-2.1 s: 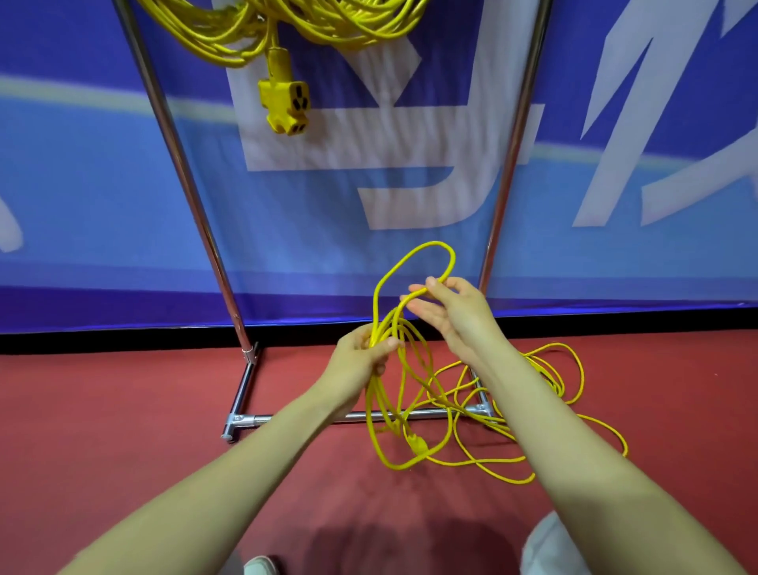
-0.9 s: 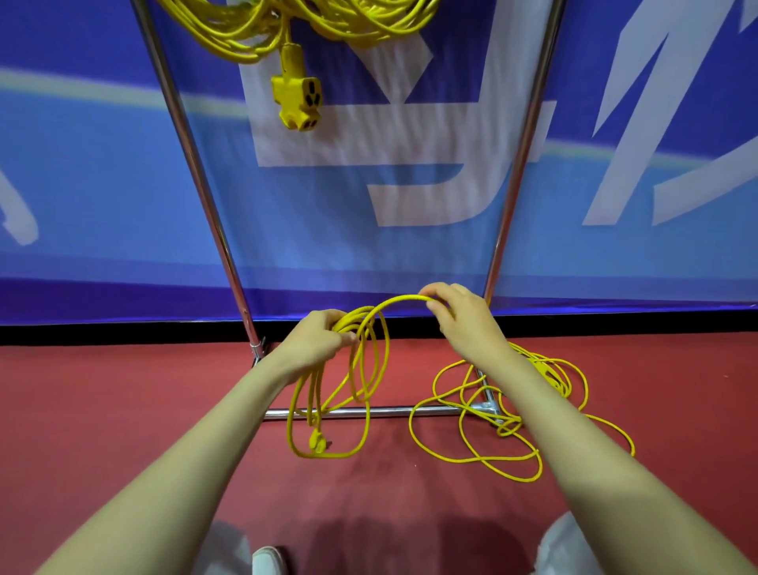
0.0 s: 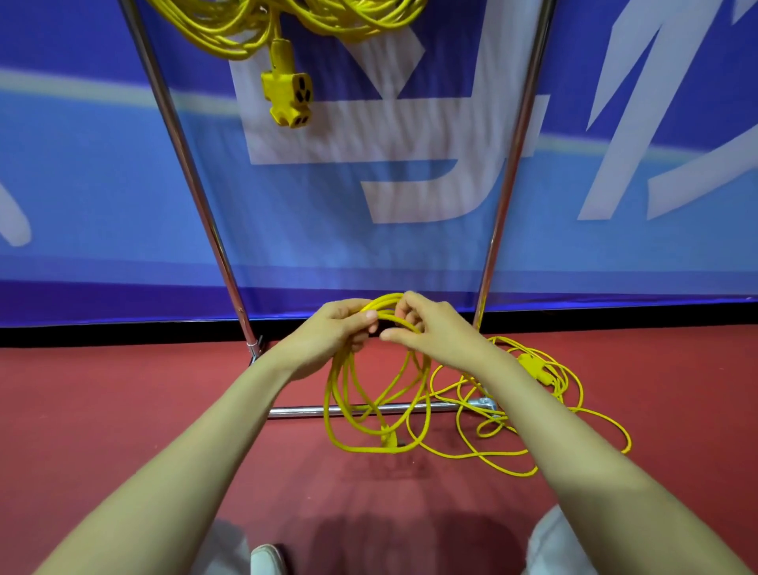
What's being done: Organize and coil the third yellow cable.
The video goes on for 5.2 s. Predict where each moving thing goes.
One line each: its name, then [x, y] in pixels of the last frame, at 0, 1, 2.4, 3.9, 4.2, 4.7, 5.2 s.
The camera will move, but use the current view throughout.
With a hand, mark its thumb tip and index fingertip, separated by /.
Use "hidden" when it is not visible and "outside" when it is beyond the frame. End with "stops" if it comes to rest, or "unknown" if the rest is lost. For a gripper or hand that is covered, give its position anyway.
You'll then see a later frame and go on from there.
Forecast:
yellow extension cable: [381, 385] [369, 377] [368, 367] [356, 376] [380, 400] [398, 392] [370, 369]
left hand: [376, 312]/[387, 320] [352, 310]/[358, 330] [352, 301]/[373, 292] [361, 322]/[354, 323] [386, 364]/[387, 369] [391, 333]/[398, 338] [342, 295]/[356, 300]
right hand: [381, 335]/[400, 325] [428, 298]/[417, 297] [428, 273]/[427, 277] [444, 281]/[444, 282] [428, 288]/[446, 311] [447, 268]/[443, 302] [407, 286]/[424, 310]

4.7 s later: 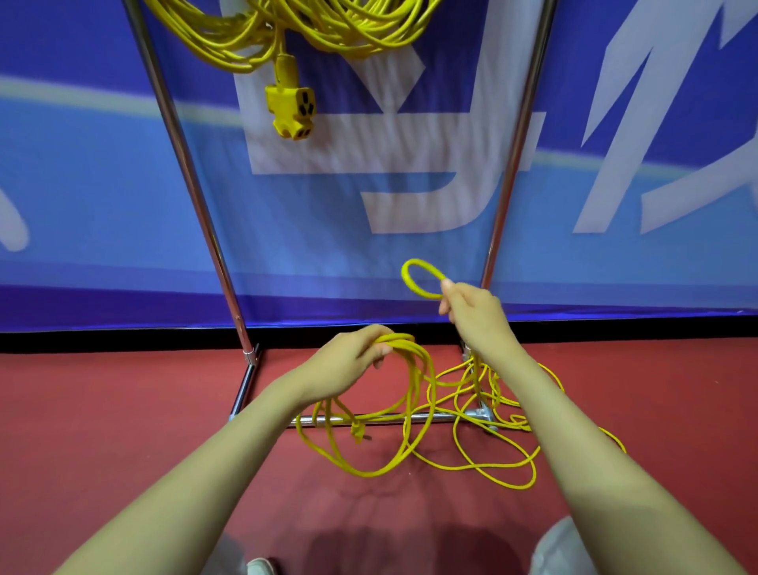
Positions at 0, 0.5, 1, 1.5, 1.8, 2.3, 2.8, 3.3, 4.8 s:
yellow extension cable: [397, 403] [368, 380] [358, 350] [363, 380] [381, 380] [388, 383] [394, 381] [402, 392] [377, 371]
left hand: [390, 343]/[396, 348] [341, 305]/[355, 310] [313, 283]/[324, 286] [356, 311]/[365, 317] [378, 318]/[395, 313] [399, 315]/[415, 327] [378, 304]/[378, 316] [357, 318]/[379, 303] [382, 324]/[383, 317]
right hand: [446, 279]/[441, 313] [406, 297]/[422, 321] [395, 373]/[409, 376] [367, 358]/[357, 353] [374, 334]/[379, 324] [396, 316]/[409, 312] [415, 319]/[439, 304] [426, 327]/[435, 322] [411, 356]/[413, 332]

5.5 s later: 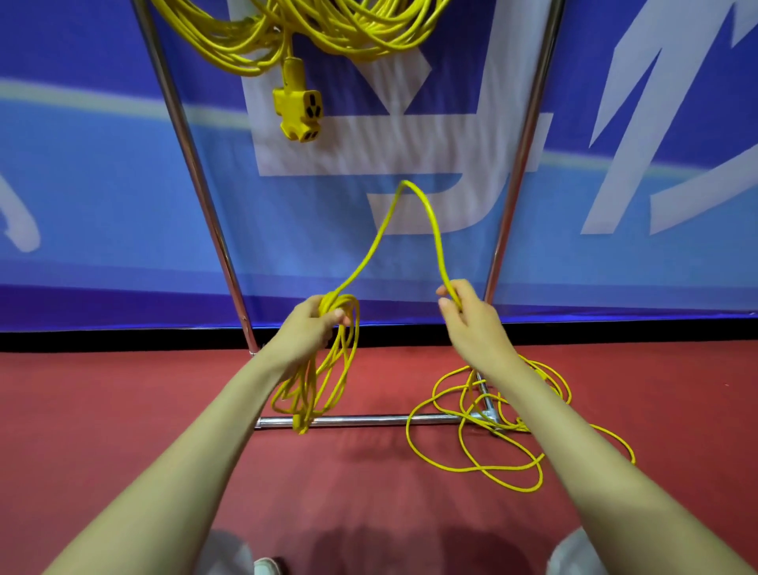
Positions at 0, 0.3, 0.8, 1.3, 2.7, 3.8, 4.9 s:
yellow extension cable: [332, 362] [361, 388] [359, 372] [355, 359] [359, 355] [375, 377] [392, 369]
left hand: [338, 311]/[347, 314] [362, 341]/[361, 330] [335, 304]/[342, 309] [317, 281]/[326, 292] [309, 285]/[320, 291] [374, 305]/[388, 312] [365, 297]/[373, 302]
right hand: [444, 297]/[436, 295] [464, 291]/[450, 271] [454, 313]/[454, 313] [437, 392]/[428, 401] [440, 364]/[419, 370] [395, 344]/[387, 330] [428, 367]/[438, 372]

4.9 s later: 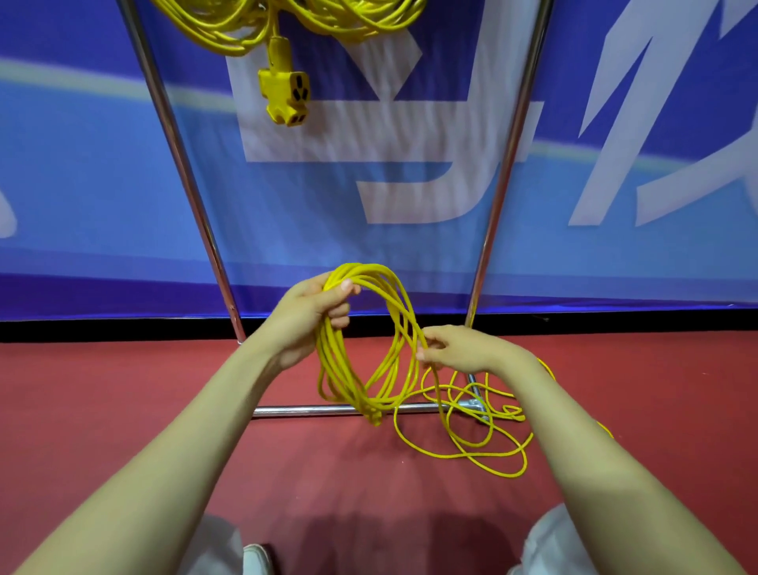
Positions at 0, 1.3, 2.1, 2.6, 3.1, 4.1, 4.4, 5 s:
yellow extension cable: [379, 356] [355, 360] [342, 358] [365, 343] [348, 328] [344, 340] [351, 350] [348, 343]
left hand: [353, 284]/[361, 289] [356, 293]/[356, 298] [307, 283]/[321, 292] [294, 253]/[306, 259] [274, 251]/[286, 250] [300, 261]/[312, 264] [327, 271]/[341, 276] [321, 262]/[338, 266]
right hand: [416, 354]/[425, 359] [384, 317]/[377, 324] [464, 318]/[454, 303] [439, 359]/[429, 349] [422, 377]/[399, 360] [379, 375]/[383, 356] [381, 345]/[364, 337] [382, 371]/[373, 368]

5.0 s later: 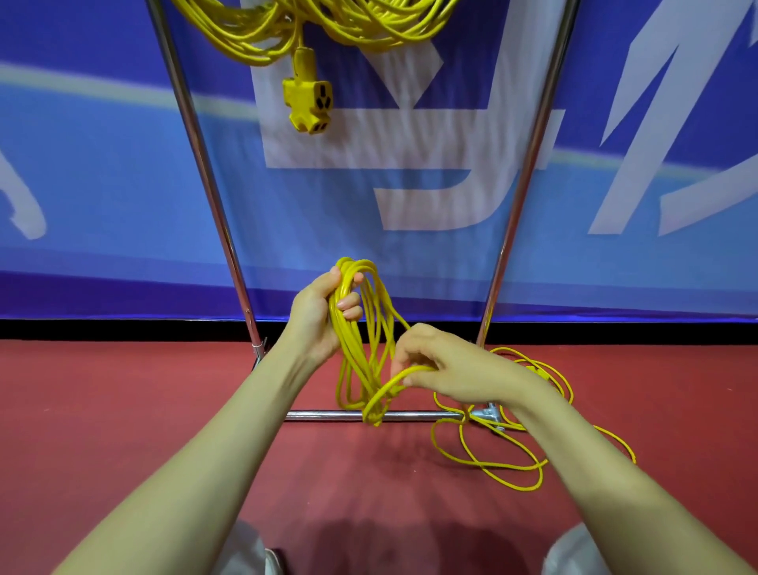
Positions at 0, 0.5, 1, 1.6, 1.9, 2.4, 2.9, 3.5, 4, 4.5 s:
yellow extension cable: [367, 350] [379, 362] [383, 380] [388, 361] [359, 375] [387, 354] [384, 375] [379, 378] [358, 384] [365, 384]
left hand: [341, 268]/[358, 272] [362, 282]/[381, 292] [380, 303]/[390, 318] [347, 281]/[355, 291] [386, 291]/[374, 326] [313, 251]/[316, 277] [401, 331]/[398, 331] [374, 308]/[377, 313] [372, 318]/[372, 323] [361, 289]/[371, 322]
right hand: [401, 379]/[392, 377] [383, 346]/[415, 331] [390, 322]/[405, 309] [446, 344]/[457, 358] [476, 268]/[472, 285] [482, 352]/[486, 358] [427, 281]/[427, 290] [395, 365]/[395, 372] [449, 294]/[452, 293] [439, 314]/[442, 321]

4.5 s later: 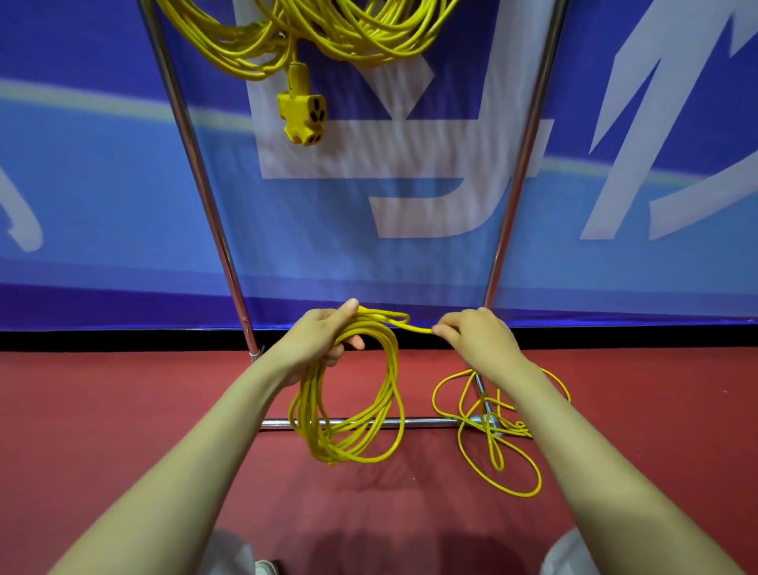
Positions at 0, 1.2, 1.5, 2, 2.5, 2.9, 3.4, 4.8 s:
yellow extension cable: [361, 391] [340, 348] [338, 351] [345, 359] [366, 380] [365, 383] [381, 401] [380, 373]
left hand: [356, 297]/[366, 330] [282, 271]/[303, 285] [289, 274]/[310, 290] [300, 278]/[317, 292] [341, 289]/[356, 306] [363, 296]/[377, 326] [418, 356]/[403, 342] [330, 283]/[347, 297]
right hand: [434, 321]/[437, 328] [393, 396]/[384, 390] [380, 390]/[364, 386] [368, 374]/[381, 362] [354, 378]/[389, 349] [382, 346]/[382, 328] [399, 340]/[413, 318] [459, 352]/[478, 357]

